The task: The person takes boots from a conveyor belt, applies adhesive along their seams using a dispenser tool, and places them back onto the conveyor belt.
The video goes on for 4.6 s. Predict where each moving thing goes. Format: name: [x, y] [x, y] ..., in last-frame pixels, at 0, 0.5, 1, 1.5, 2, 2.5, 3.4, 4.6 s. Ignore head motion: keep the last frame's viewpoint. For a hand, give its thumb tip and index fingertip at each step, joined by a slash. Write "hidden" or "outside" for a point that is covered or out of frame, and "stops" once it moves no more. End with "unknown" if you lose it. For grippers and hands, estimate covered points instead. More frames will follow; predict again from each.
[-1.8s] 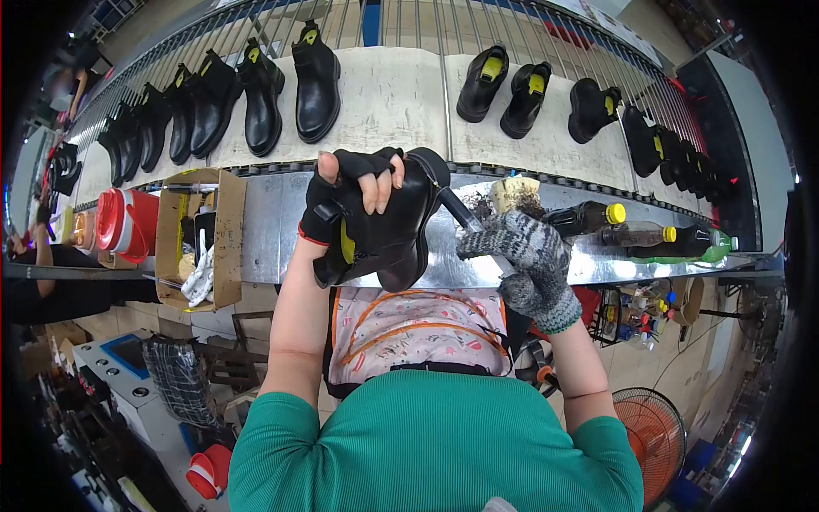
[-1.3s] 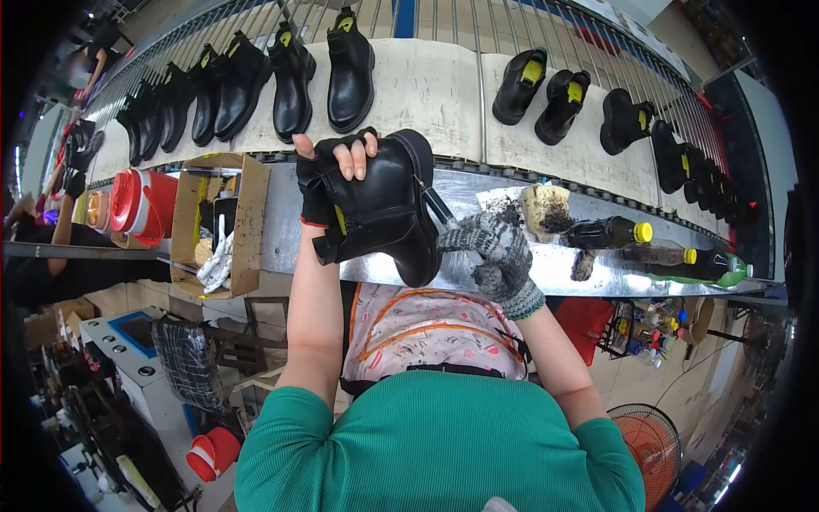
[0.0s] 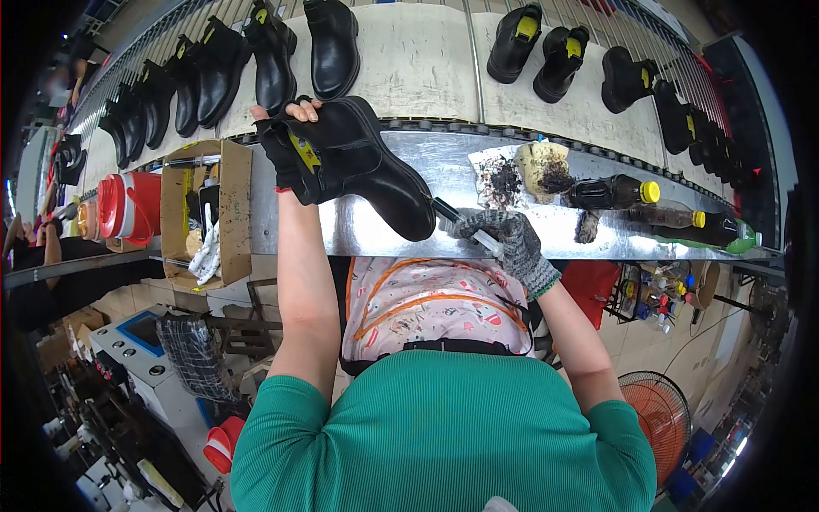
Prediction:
black ankle boot: [358, 163] [364, 162] [376, 160] [381, 182] [409, 206] [422, 212] [445, 205] [457, 41]
adhesive dispenser tool: [462, 223] [470, 225] [482, 223] [496, 212] [493, 212] [488, 240] [526, 271] [542, 223]
left hand: [250, 112]/[300, 122] [248, 106]/[298, 114] [302, 96]/[309, 97] [330, 152]/[288, 148] [379, 232]/[334, 205] [402, 258]/[400, 236] [432, 236]/[432, 213] [467, 39]/[439, 20]
right hand: [481, 223]/[463, 232] [525, 213]/[475, 227] [545, 206]/[489, 216] [550, 198]/[500, 205] [511, 205]/[493, 206] [501, 252]/[489, 243] [554, 310]/[525, 289] [524, 229]/[532, 219]

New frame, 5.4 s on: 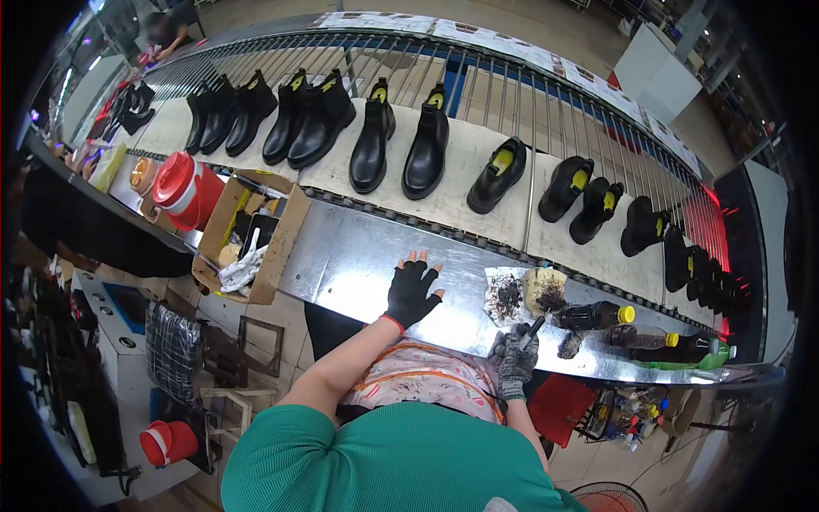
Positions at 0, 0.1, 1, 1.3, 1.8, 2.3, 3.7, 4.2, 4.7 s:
left hand: [440, 292]/[439, 264] [440, 292]/[438, 265] [441, 266]/[436, 258] outside unknown

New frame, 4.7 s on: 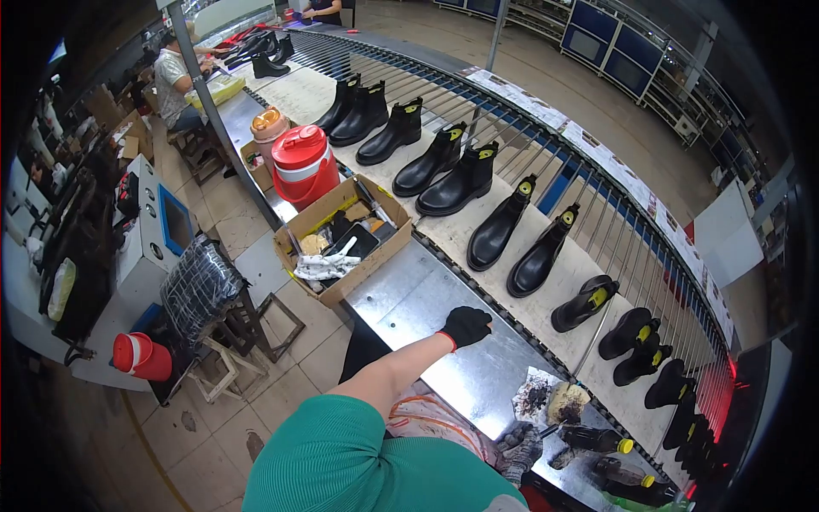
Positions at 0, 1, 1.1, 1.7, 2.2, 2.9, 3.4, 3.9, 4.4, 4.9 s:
black ankle boot: [540, 256] [540, 256] [540, 256] [540, 256] [540, 256] [540, 256] [540, 256] [540, 256] [540, 256] [562, 262]
adhesive dispenser tool: [540, 435] [525, 407] [523, 408] [524, 407] [520, 407] [520, 407] [520, 406] [513, 413] [517, 417] [522, 412]
right hand: [531, 428]/[528, 429] [507, 411]/[501, 412] [506, 412]/[500, 411] [505, 411]/[501, 410] [502, 411]/[499, 409] [502, 411]/[498, 411] [505, 407]/[498, 409] [498, 412]/[497, 411] [502, 415]/[500, 413] [504, 407]/[503, 403]

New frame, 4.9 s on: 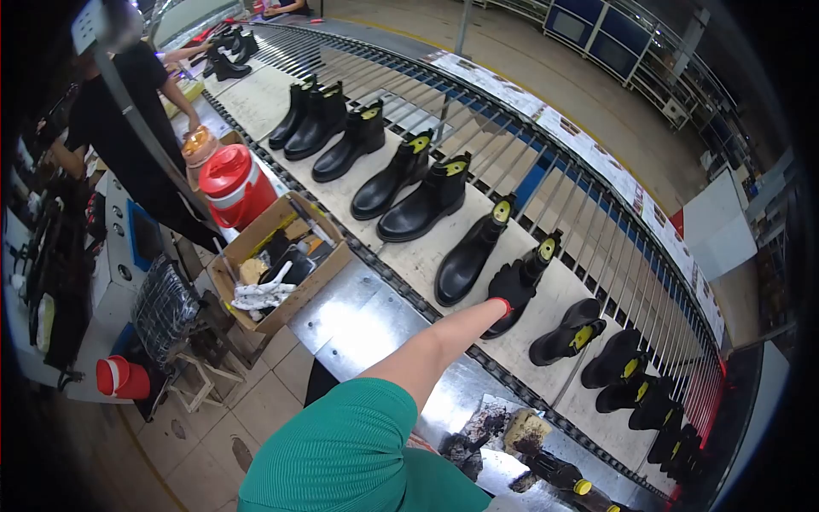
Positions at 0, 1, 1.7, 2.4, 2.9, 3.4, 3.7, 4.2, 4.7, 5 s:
black ankle boot: [523, 284] [403, 402] [409, 395] [482, 463] [486, 467] [486, 465] [478, 440] [452, 391] [438, 364] [438, 362]
adhesive dispenser tool: [477, 443] hidden hidden [523, 476] [515, 463] [508, 458] [496, 440] [470, 420] [465, 429] [464, 433]
left hand: [533, 293]/[519, 261] [472, 353]/[482, 342] [464, 331]/[464, 341] [432, 415]/[460, 418] [433, 432]/[457, 430] [427, 426]/[456, 428] [419, 374]/[451, 398] [404, 289]/[436, 335] [401, 254]/[428, 300] [411, 249]/[432, 286]
right hand: [457, 437]/[458, 431] [487, 425]/[479, 417] [486, 454]/[473, 448] [507, 488]/[513, 482] [488, 498]/[504, 478] [477, 496]/[497, 473] [483, 476]/[486, 455] [464, 449]/[463, 431] [473, 438]/[457, 429] [486, 444]/[462, 432]

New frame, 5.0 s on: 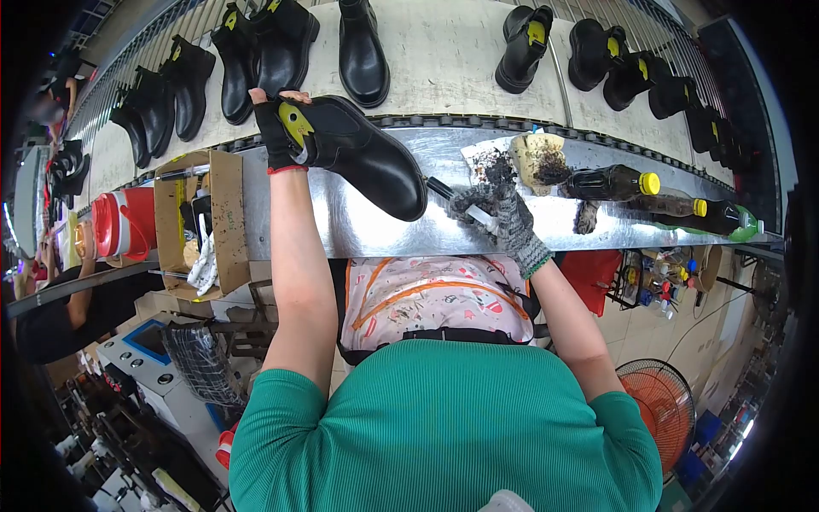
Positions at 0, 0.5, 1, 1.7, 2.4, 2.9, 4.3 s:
black ankle boot: [354, 152] [362, 161] [371, 171] [403, 196] [411, 202] [421, 197] [484, 16]
adhesive dispenser tool: [458, 201] [476, 210] [498, 187] [485, 183] [477, 228] [504, 266] [540, 200]
left hand: [242, 95]/[292, 101] [279, 108]/[285, 100] [319, 143]/[287, 141] [381, 232]/[339, 206] [388, 266]/[385, 222] [413, 253]/[407, 227] [487, 30]/[458, 25]
right hand: [489, 194]/[457, 203] [535, 183]/[479, 201] [553, 164]/[509, 176] [487, 189]/[479, 184] [497, 229]/[476, 223] [512, 286]/[504, 280] [546, 207]/[530, 214]

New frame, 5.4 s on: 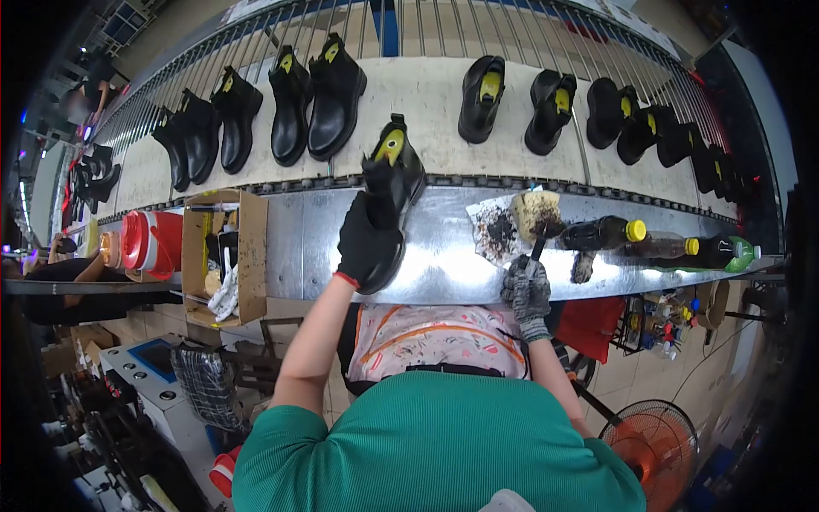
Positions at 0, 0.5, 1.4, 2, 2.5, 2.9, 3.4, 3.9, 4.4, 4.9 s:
black ankle boot: [388, 198] [392, 229] [418, 233] [417, 240] [398, 229] [377, 220] [374, 214] [377, 206] [390, 206] [390, 221]
adhesive dispenser tool: [536, 250] [545, 259] [511, 244] [482, 237] [455, 232] [426, 241] [439, 262] [460, 277] [479, 276] [493, 264]
left hand: [399, 231]/[373, 195] [365, 157]/[391, 155] [344, 162]/[386, 226] [354, 163]/[385, 233] [313, 155]/[353, 211] [286, 154]/[327, 195] [282, 155]/[321, 185] [288, 145]/[327, 163] [318, 146]/[336, 146] [337, 192]/[312, 194]
right hand: [517, 271]/[518, 263] [530, 281]/[552, 259] [520, 287]/[512, 265] [488, 292]/[481, 258] [474, 279]/[455, 258] [441, 283]/[425, 265] [455, 275]/[444, 274] [478, 277]/[461, 280] [532, 254]/[482, 266] [540, 248]/[495, 255]

